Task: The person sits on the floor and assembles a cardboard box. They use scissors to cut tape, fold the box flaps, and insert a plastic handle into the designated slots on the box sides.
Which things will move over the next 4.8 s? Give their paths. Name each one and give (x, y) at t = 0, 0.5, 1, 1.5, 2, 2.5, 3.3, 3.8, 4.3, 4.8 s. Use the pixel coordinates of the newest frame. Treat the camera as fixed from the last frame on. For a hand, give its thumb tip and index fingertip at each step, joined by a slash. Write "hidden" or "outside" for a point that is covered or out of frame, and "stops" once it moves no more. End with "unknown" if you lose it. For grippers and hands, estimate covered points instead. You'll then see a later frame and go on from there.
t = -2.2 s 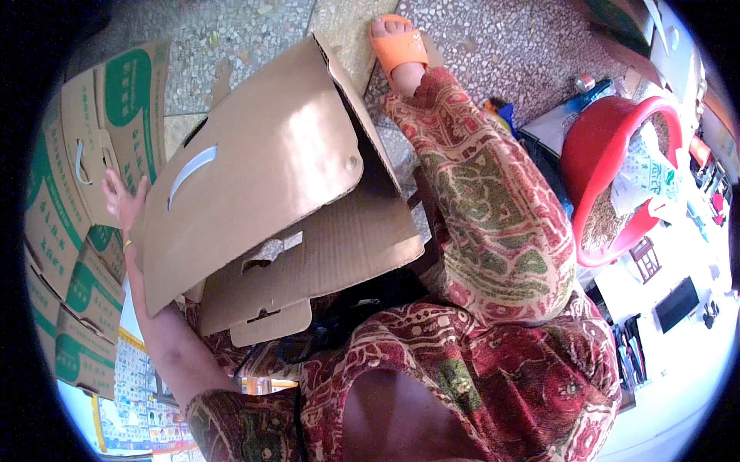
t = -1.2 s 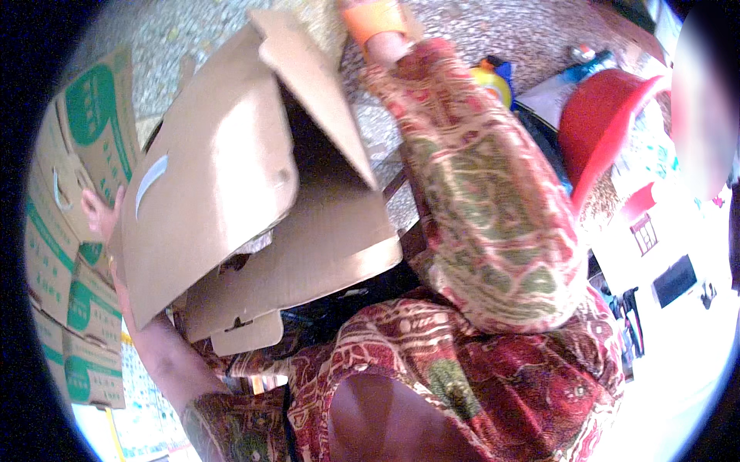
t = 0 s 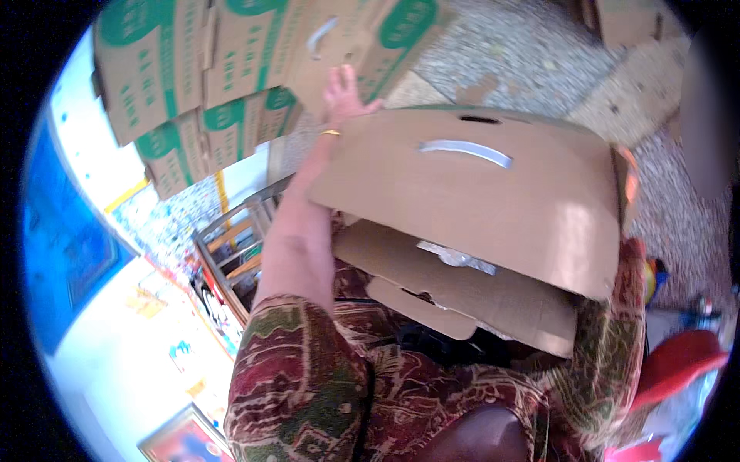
cardboard box with loose flaps and white handle: (474, 219) (474, 219) (474, 219) (474, 219) (474, 219) (493, 168) (470, 220) (477, 222) (480, 220) (486, 221)
closed cardboard box with green print: (358, 46) (354, 58) (369, 66) (354, 55) (351, 58) (365, 65) stops
orange-handled scissors: hidden hidden (710, 213) outside (367, 3) (367, 3) (367, 3) hidden hidden hidden
left hand: (368, 119)/(328, 83) (390, 104)/(350, 68) (394, 96)/(356, 63) (395, 95)/(361, 62) (385, 106)/(367, 75) (363, 149)/(369, 128) (385, 237)/(379, 207) (381, 244)/(376, 213) (383, 243)/(395, 234) (382, 245)/(394, 250)
right hand: (600, 159)/(602, 152) (630, 210)/(639, 198) (701, 242)/(720, 198) (399, 4)/outside (442, 93)/(458, 28) (611, 180)/(600, 152) (570, 208)/(575, 184) (581, 198)/(589, 177) (589, 202)/(600, 179) (595, 198)/(611, 176)

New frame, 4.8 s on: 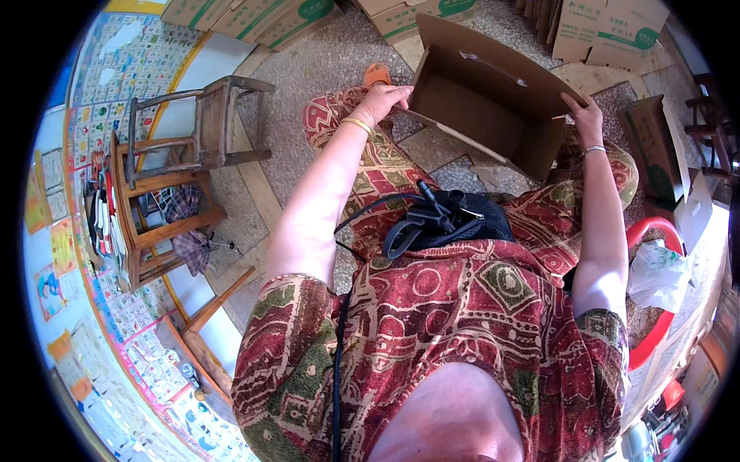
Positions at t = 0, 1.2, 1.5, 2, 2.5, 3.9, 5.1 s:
cardboard box with loose flaps and white handle: (488, 102) (481, 110) (476, 115) (480, 127) (478, 111) (483, 103) (474, 109)
left hand: (408, 89)/(406, 105) (426, 126)/(431, 113) (427, 135)/(434, 120) (442, 153)/(439, 136) (441, 139)/(431, 125) (445, 129)/(442, 117) (447, 141)/(450, 119)
right hand: (560, 94)/(566, 93) (545, 114)/(555, 112) (534, 126)/(533, 125) (507, 156)/(511, 140) (519, 162)/(513, 147) (524, 156)/(524, 151) (535, 97)/(534, 93)

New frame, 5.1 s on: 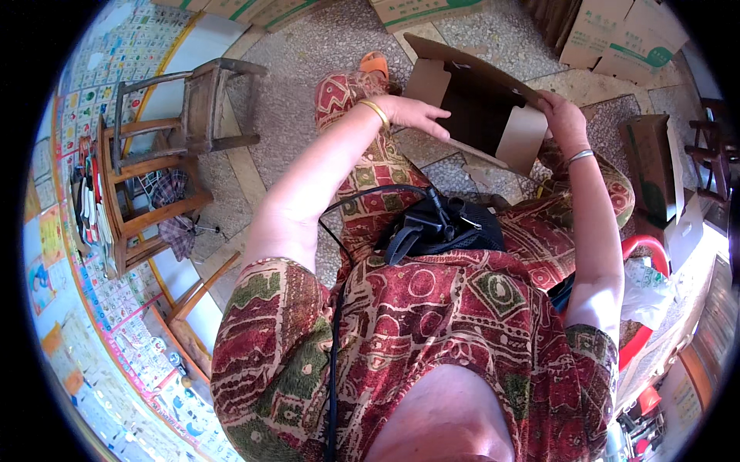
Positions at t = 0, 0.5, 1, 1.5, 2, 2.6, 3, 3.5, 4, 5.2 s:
cardboard box with loose flaps and white handle: (476, 106) (473, 117) (469, 120) (470, 128) (469, 126) (468, 126) (473, 125) (472, 126) (470, 137) (466, 148)
left hand: (447, 137)/(450, 113) (428, 55)/(433, 72) (435, 75)/(444, 74) (435, 87)/(443, 84) (440, 101)/(429, 95) (439, 106)/(450, 94) (439, 100)/(453, 92) (433, 117)/(451, 102) (416, 123)/(423, 119) (409, 144)/(418, 139)
right hand: (539, 100)/(538, 94) (532, 121)/(529, 110) (515, 114)/(516, 108) (488, 131)/(494, 104) (492, 115)/(496, 112) (491, 128)/(489, 119) (513, 150)/(519, 133) (522, 152)/(514, 131) (512, 167)/(496, 141) (506, 183)/(492, 155)

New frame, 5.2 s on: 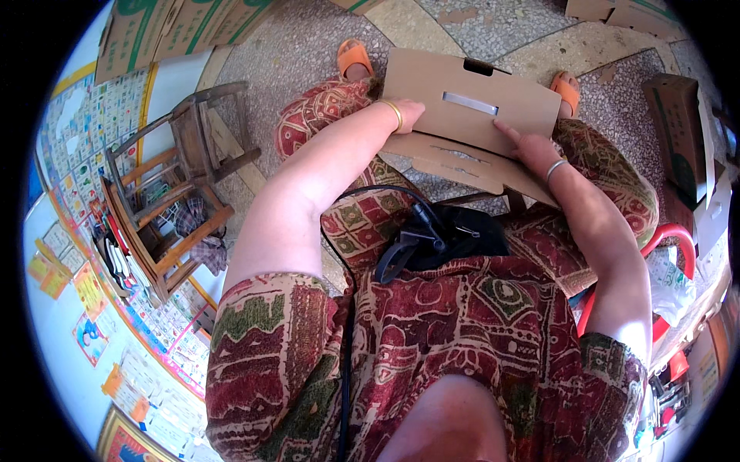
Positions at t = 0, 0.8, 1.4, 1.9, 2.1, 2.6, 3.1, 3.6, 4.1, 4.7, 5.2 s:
cardboard box with loose flaps and white handle: (468, 118) (468, 117) (473, 107) (472, 115) (476, 112) (477, 119) (479, 118) (486, 109) (489, 113) (487, 117) (485, 128)
left hand: (407, 125)/(417, 116) (411, 119)/(419, 113) (418, 91)/(423, 91) (394, 68)/(404, 77) (391, 63)/(407, 73) (413, 90)/(410, 90) (414, 89)/(404, 89) (424, 85)/(411, 84) (422, 90)/(409, 88) (425, 92)/(413, 91) (422, 88)/(409, 86)
right hand: (518, 148)/(498, 121) (503, 180)/(487, 155) (516, 164)/(509, 150) (529, 118)/(545, 115) (529, 105)/(549, 97) (527, 107)/(542, 94) (525, 105)/(540, 98) (498, 129)/(500, 116) (489, 123)/(497, 117) (488, 126)/(497, 125) (470, 125)/(483, 136)

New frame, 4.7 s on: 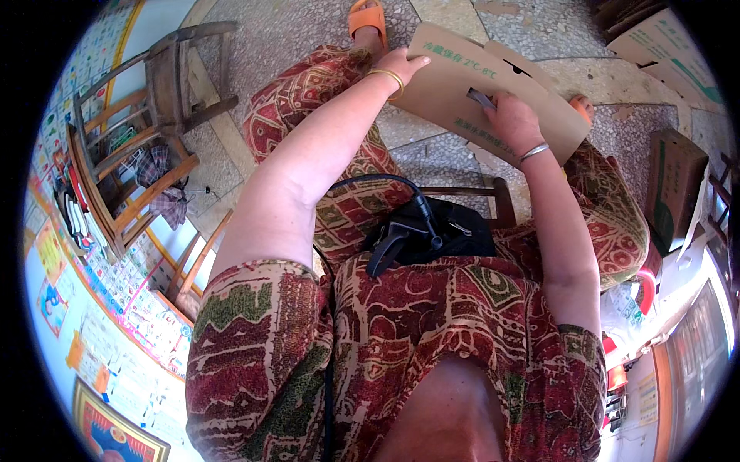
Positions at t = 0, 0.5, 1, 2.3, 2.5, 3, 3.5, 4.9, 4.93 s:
cardboard box with loose flaps and white handle: (488, 98) (485, 109) (488, 92) (466, 121) (467, 115) (471, 169) (449, 188) (446, 179) (445, 177)
left hand: (430, 60)/(415, 57) (429, 56)/(413, 51) (432, 17)/outside (218, 85)/(187, 62) (225, 67)/(130, 68) (419, 181)/(397, 145) (413, 221)/(388, 188) (448, 136)/(459, 105) (451, 125)/(462, 96)
right hand: (488, 107)/(496, 109) (474, 103)/(482, 116) (473, 104)/(482, 108) (432, 217)/(453, 206) (424, 192)/(442, 179) (483, 274)/(464, 258) (569, 192)/(550, 162) (566, 165)/(538, 164) (569, 160)/(542, 161)

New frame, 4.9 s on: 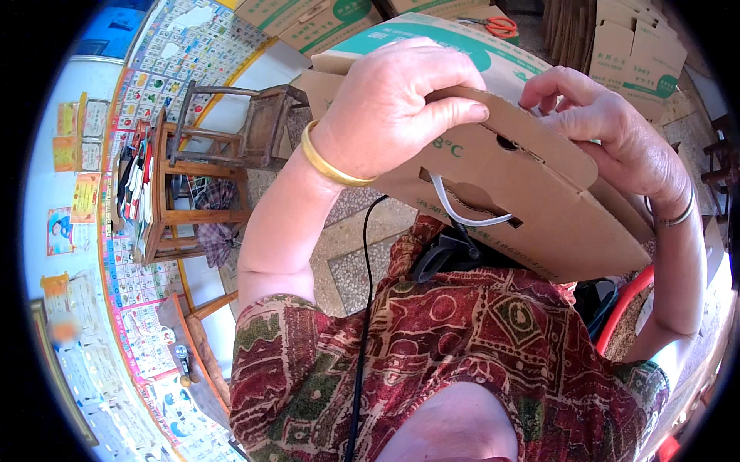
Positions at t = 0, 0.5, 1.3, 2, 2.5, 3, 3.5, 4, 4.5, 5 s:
cardboard box with loose flaps and white handle: (474, 156) (485, 146) (495, 145) (509, 131) (493, 138) (501, 133) (517, 125) (506, 143) (520, 134) (516, 120)
left hand: (472, 112)/(475, 94) (475, 99)/(472, 82) (498, 69)/(483, 59) (530, 62)/(507, 53) (492, 60)/(466, 52) (543, 49)/(516, 42) (548, 37)/(523, 29) (519, 44)/(497, 34) (526, 30)/(504, 27) (526, 24)/(511, 22)
right hand: (553, 144)/(530, 135) (547, 141)/(524, 110) (568, 127)/(553, 108) (567, 106)/(550, 88) (542, 98)/(520, 71) (577, 96)/(557, 72) (582, 85)/(566, 69) (570, 95)/(551, 76) (609, 62)/(584, 35) (548, 41)/(543, 32)

